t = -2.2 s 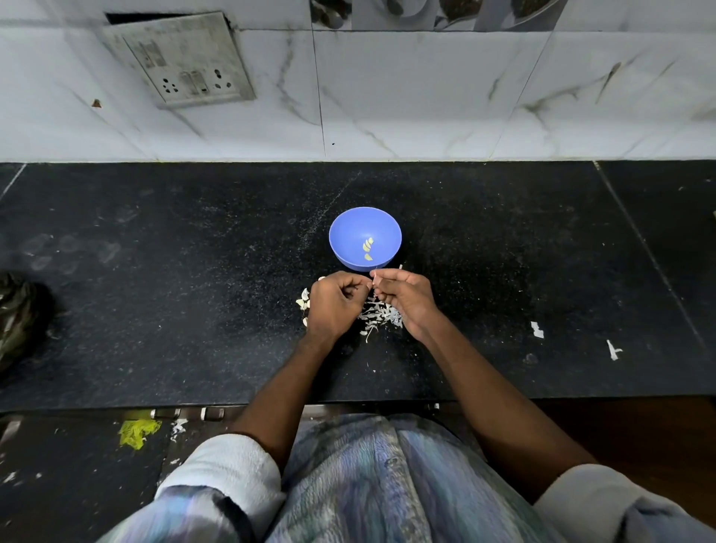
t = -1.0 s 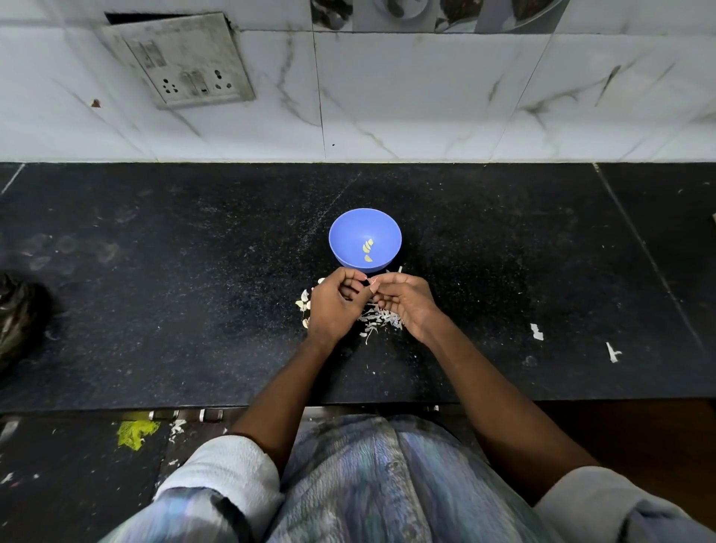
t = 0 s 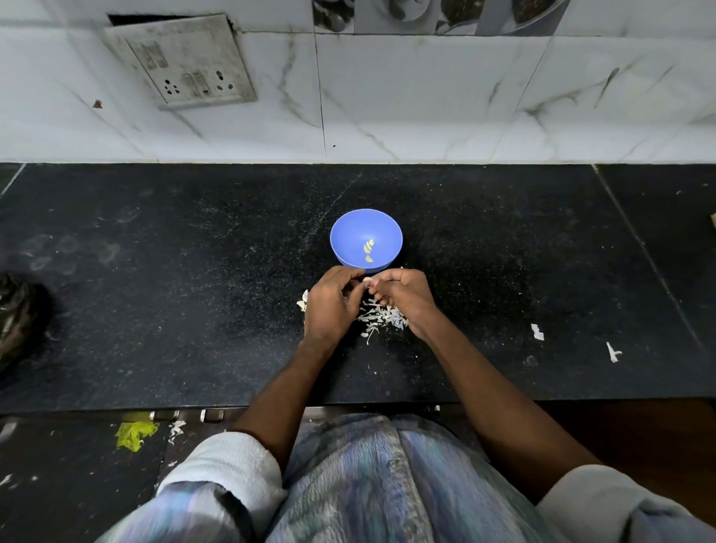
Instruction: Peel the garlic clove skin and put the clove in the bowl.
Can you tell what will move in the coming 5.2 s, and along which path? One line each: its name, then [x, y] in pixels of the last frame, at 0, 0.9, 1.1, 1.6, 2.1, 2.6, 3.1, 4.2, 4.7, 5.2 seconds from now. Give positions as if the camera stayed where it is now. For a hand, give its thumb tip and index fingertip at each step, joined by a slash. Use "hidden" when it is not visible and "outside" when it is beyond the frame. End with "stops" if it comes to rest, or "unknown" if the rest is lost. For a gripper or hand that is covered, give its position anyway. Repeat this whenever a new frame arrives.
left hand: [362, 284]/[361, 277] [364, 290]/[366, 287] [362, 300]/[368, 295] [363, 284]/[366, 282] [364, 286]/[371, 277] [359, 281]/[363, 276] [367, 289]/[365, 282] [364, 290]/[368, 285] [365, 296]/[369, 290] [372, 301]/[377, 290]
right hand: [373, 284]/[371, 288] [376, 291]/[375, 296] [381, 289]/[379, 293] [380, 284]/[375, 288] [378, 285]/[372, 290] [378, 287]/[371, 291] [374, 285]/[373, 291] [383, 290]/[380, 291] [387, 294]/[387, 296] [388, 292]/[379, 292]

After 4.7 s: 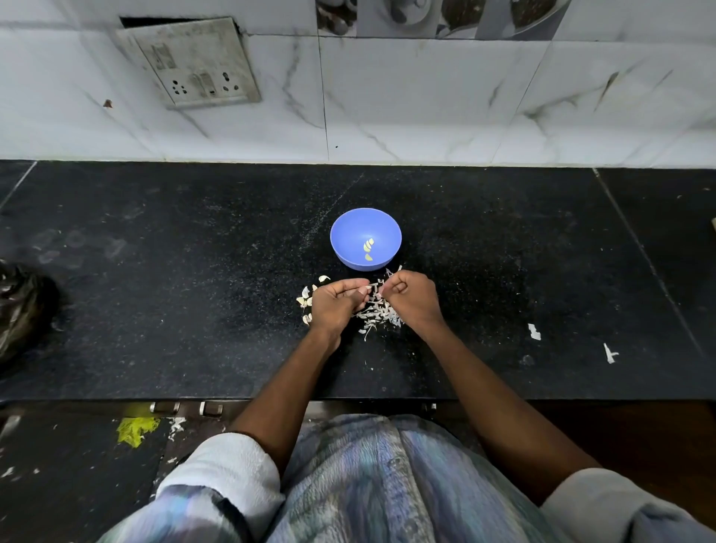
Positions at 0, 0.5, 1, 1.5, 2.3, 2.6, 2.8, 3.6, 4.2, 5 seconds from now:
small garlic clove: [369, 288] [374, 289] [374, 263] [359, 253] [358, 247] stops
garlic clove: hidden hidden hidden hidden hidden [306, 298] [320, 292] [366, 285] [373, 282] [378, 286]
left hand: [363, 293]/[367, 287] [370, 298]/[375, 286] [371, 286]/[369, 287] [341, 286]/[350, 278] [293, 322]/[305, 307] [288, 312]/[302, 297] [312, 300]/[319, 286] [365, 288]/[367, 280] [365, 284]/[369, 284] [374, 289]/[375, 291]
right hand: [385, 291]/[384, 293] [386, 289]/[377, 288] [379, 263]/[379, 262] [364, 252]/[360, 248] [325, 310]/[314, 308] [332, 307]/[316, 298] [335, 297]/[327, 294] [370, 292]/[368, 288] [378, 287]/[375, 283] [386, 294]/[379, 288]

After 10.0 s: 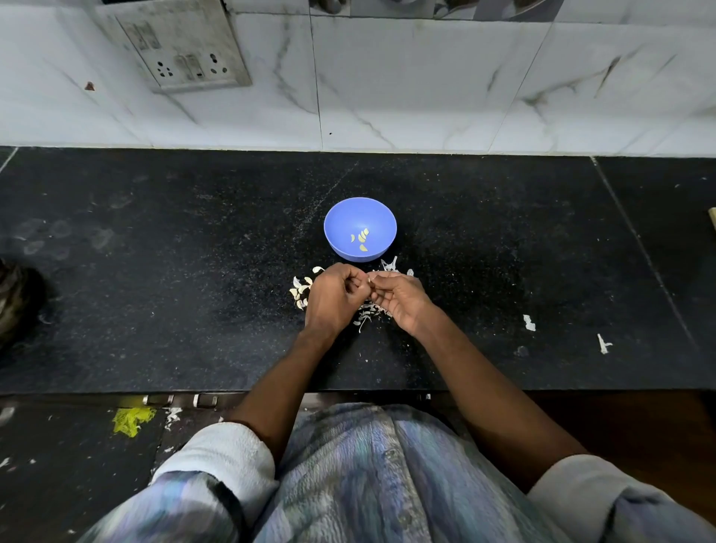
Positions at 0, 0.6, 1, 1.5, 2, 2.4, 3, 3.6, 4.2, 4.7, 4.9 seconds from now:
left hand: [365, 287]/[365, 284] [352, 273]/[352, 285] [358, 279]/[364, 277] [362, 282]/[366, 279] [368, 281]/[373, 279] [363, 279]/[370, 275] [365, 280]/[373, 278] [358, 278]/[357, 282] [360, 285]/[357, 283] [349, 273]/[354, 274] [363, 282]/[364, 282]

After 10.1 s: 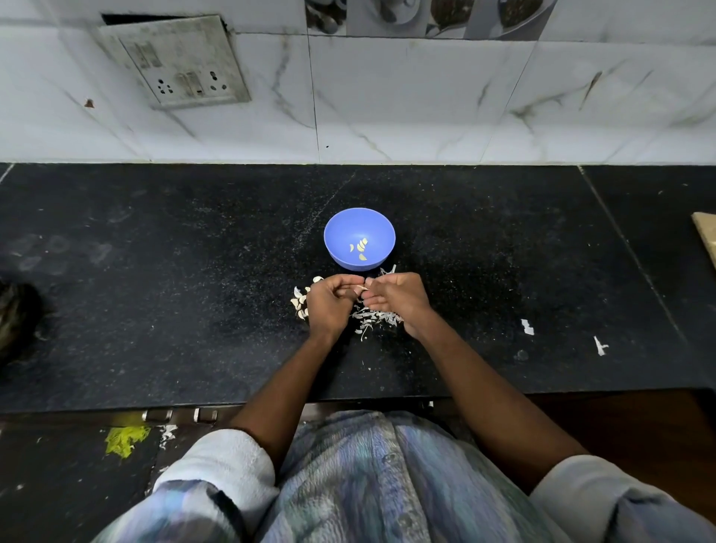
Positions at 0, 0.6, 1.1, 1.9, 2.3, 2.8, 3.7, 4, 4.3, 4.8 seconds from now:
right hand: [368, 284]/[368, 290] [373, 297]/[373, 297] [377, 294]/[376, 293] [381, 296]/[376, 293] [378, 290]/[378, 295] [369, 295]/[370, 285] [366, 289]/[366, 291] [368, 289]/[364, 289] stops

